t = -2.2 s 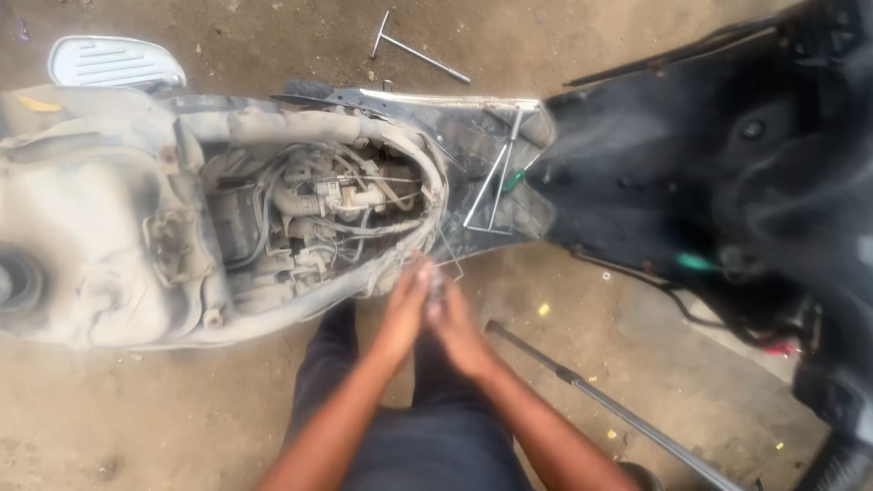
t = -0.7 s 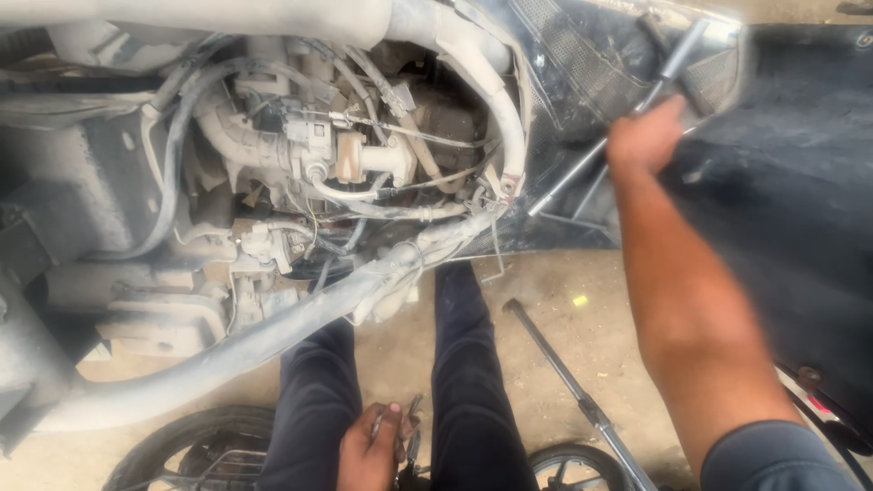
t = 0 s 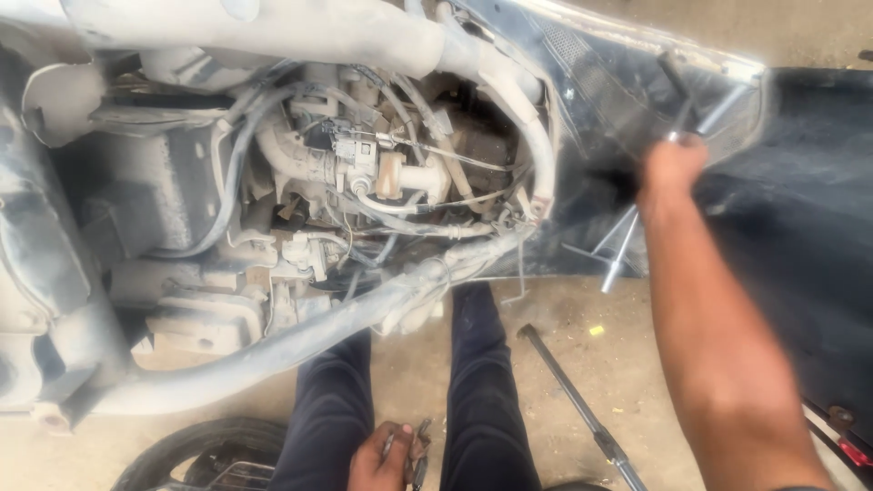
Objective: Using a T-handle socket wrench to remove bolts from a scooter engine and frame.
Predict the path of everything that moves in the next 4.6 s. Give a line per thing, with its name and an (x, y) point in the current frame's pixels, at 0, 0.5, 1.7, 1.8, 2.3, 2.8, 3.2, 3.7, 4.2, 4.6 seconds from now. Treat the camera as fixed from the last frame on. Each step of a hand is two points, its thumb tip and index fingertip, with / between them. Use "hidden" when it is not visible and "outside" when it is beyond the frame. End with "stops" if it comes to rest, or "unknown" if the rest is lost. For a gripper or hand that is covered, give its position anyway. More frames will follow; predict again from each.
T-handle socket wrench with dark blue grip: (652, 184) (463, 383) (301, 247) (310, 264) (268, 237) (300, 232) (279, 195) (121, 304) (285, 328) (357, 216)
small red and metal tool bundle: (412, 450) (381, 428) (197, 444) (129, 457) (206, 263) (221, 260) (206, 225) (272, 324) (315, 390) (314, 314)
left hand: (406, 428)/(414, 446) (384, 442)/(393, 427) (207, 432)/(182, 411) (154, 435)/(120, 415) (260, 390)/(279, 204) (282, 362)/(287, 201) (234, 352)/(300, 187) (144, 437)/(226, 332) (276, 403)/(341, 375) (415, 472)/(378, 240)
right hand: (667, 146)/(677, 136) outside/(448, 482) (292, 249)/(300, 260) (263, 210)/(355, 176) (233, 205)/(279, 166) (253, 207)/(289, 169) (232, 179)/(283, 144) (80, 399)/(109, 306) (109, 472)/(140, 456) (330, 280)/(342, 266)

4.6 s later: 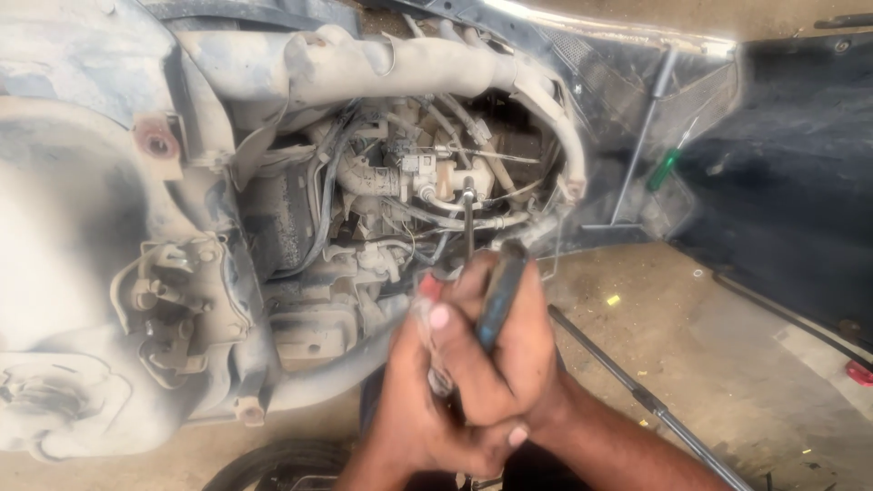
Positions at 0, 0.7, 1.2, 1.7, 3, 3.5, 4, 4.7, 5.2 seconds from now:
T-handle socket wrench with dark blue grip: (475, 280) (489, 270) (462, 222) (434, 254) (410, 243) (413, 246) (421, 221) (429, 222) (439, 217)
small red and metal tool bundle: (432, 334) (453, 294) (396, 235) hidden hidden hidden hidden hidden hidden
left hand: (514, 425)/(463, 280) (483, 389)/(494, 292) (460, 313)/(458, 221) (430, 332)/(431, 266) (416, 235)/(416, 226) (405, 215)/(434, 191) (443, 197)/(458, 181) (393, 228)/(407, 208) (406, 209)/(427, 181)
right hand: (446, 313)/(455, 304) (463, 288)/(487, 275) (430, 197)/(455, 172) (348, 224)/(369, 213) (436, 233)/(426, 231) (416, 261)/(416, 249) (419, 246)/(413, 229) (424, 238)/(422, 230) (444, 254)/(424, 231)

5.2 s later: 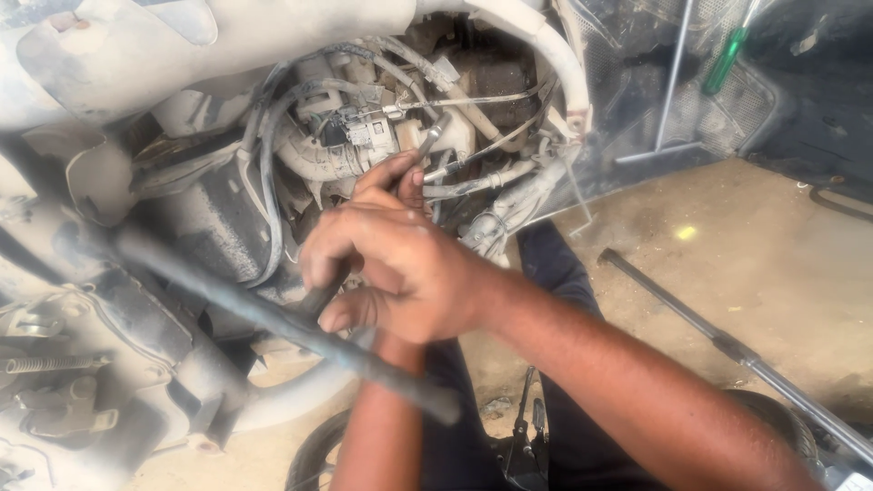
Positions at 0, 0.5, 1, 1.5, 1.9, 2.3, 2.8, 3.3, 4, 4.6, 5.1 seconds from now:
T-handle socket wrench with dark blue grip: (355, 252) (357, 260) (348, 242) (342, 243) (342, 330) (487, 385) (530, 379) (507, 368) (434, 320) (407, 304) (417, 309)
left hand: (332, 246)/(348, 207) (404, 205)/(407, 179) (399, 183)/(392, 170) (392, 193)/(383, 178) (402, 279)/(400, 263) (534, 353)/(535, 339) (572, 351)/(572, 345) (557, 327)/(556, 314) (468, 272)/(468, 264) (442, 267)/(436, 252) (455, 293)/(427, 259)
right hand: (327, 316)/(321, 282) (303, 256)/(308, 246) (457, 141)/(444, 125) (463, 137)/(436, 113) (530, 162)/(519, 140) (633, 255)/(639, 236) (729, 182)/(733, 172) (723, 173)/(724, 160) (518, 251)/(507, 224) (471, 245)/(448, 234) (445, 230)/(434, 228)

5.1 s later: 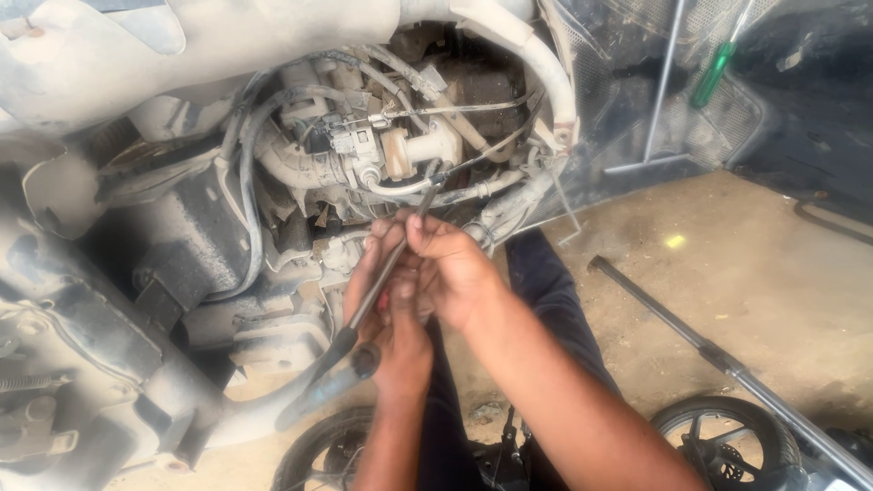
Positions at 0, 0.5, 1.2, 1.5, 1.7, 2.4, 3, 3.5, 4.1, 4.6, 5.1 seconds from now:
T-handle socket wrench with dark blue grip: (372, 295) (354, 286) (357, 296) (341, 278) (345, 285) (352, 294) (357, 284) (347, 279) (345, 277) (353, 285) (474, 362)
small red and metal tool bundle: (385, 300) (387, 296) (391, 289) (393, 286) (364, 297) (359, 305) (354, 304) hidden hidden (351, 315) (468, 380)
left hand: (405, 278)/(379, 244) (365, 280)/(357, 273) (377, 285)/(362, 276) (362, 256)/(349, 267) (379, 265)/(329, 249) (390, 266)/(363, 271) (380, 272)/(367, 253) (376, 258)/(356, 249) (366, 262)/(344, 260) (357, 281)/(343, 280) (495, 352)/(480, 344)
right hand: (409, 221)/(399, 218) (406, 198)/(384, 214) (405, 200)/(398, 214) (402, 209)/(388, 199) (408, 205)/(401, 223) (419, 187)/(398, 203) (465, 149)/(455, 144) (461, 148)/(449, 151) (466, 144)/(449, 150) (487, 159)/(476, 163) (596, 260)/(588, 254)

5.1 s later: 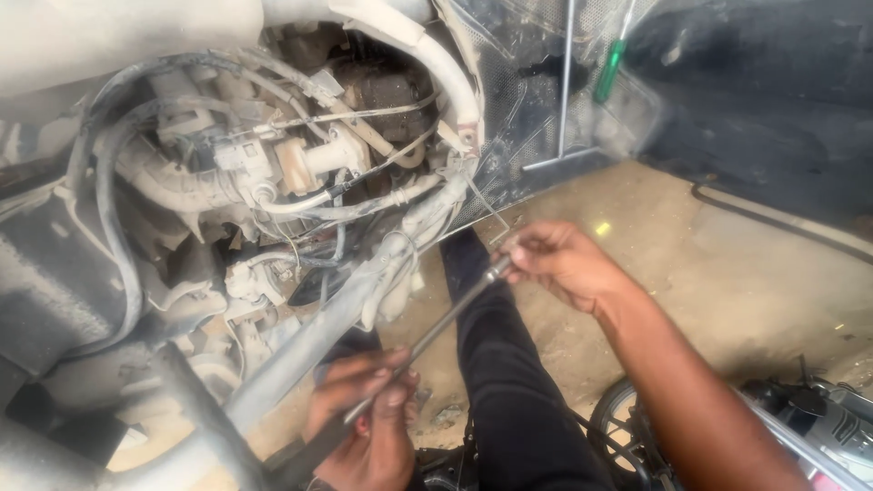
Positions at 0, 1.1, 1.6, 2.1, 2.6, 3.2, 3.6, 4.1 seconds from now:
T-handle socket wrench with dark blue grip: (371, 401) (400, 384) (532, 463) outside outside outside (401, 486) (369, 481)
small red and metal tool bundle: (366, 423) (399, 406) outside outside outside outside (329, 480) (312, 487)
left hand: (393, 384)/(376, 379) (430, 367)/(420, 361) (510, 473)/(524, 452) (375, 454)/(369, 439) (334, 490)/(350, 466) (312, 475)/(313, 449) (330, 430)/(341, 413) (315, 436)/(325, 428)
right hand: (512, 253)/(503, 249) (553, 186)/(550, 178) outside/(554, 450) outside outside outside outside (412, 482)/(406, 481)

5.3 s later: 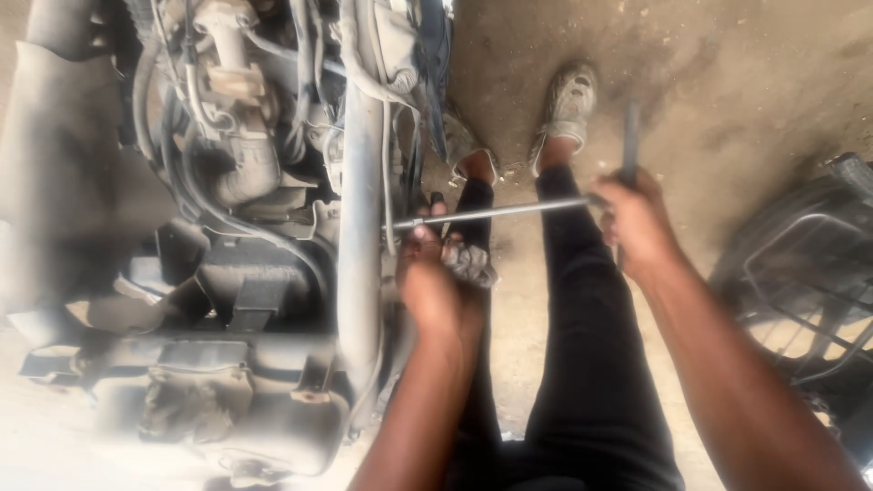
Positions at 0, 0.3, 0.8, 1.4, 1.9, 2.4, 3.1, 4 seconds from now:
T-handle socket wrench with dark blue grip: (532, 207) (551, 265) (546, 219) (562, 199) (555, 236) (558, 236) (566, 244) (529, 218)
small red and metal tool bundle: (467, 262) (461, 327) (493, 274) (481, 268) (487, 287) (411, 284) (361, 263) (366, 260)
left hand: (422, 227)/(430, 213) (463, 299)/(464, 274) (462, 229)/(480, 220) (440, 227)/(463, 221) (447, 238)/(468, 227) (410, 244)/(408, 247) (360, 212)/(369, 221) (369, 241)/(368, 244)
right hand: (605, 183)/(610, 189) (609, 253)/(604, 269) (601, 208)/(615, 211) (630, 171)/(640, 169) (596, 256)/(585, 235) (604, 260)/(593, 250) (611, 263)/(602, 240) (579, 239)/(569, 218)

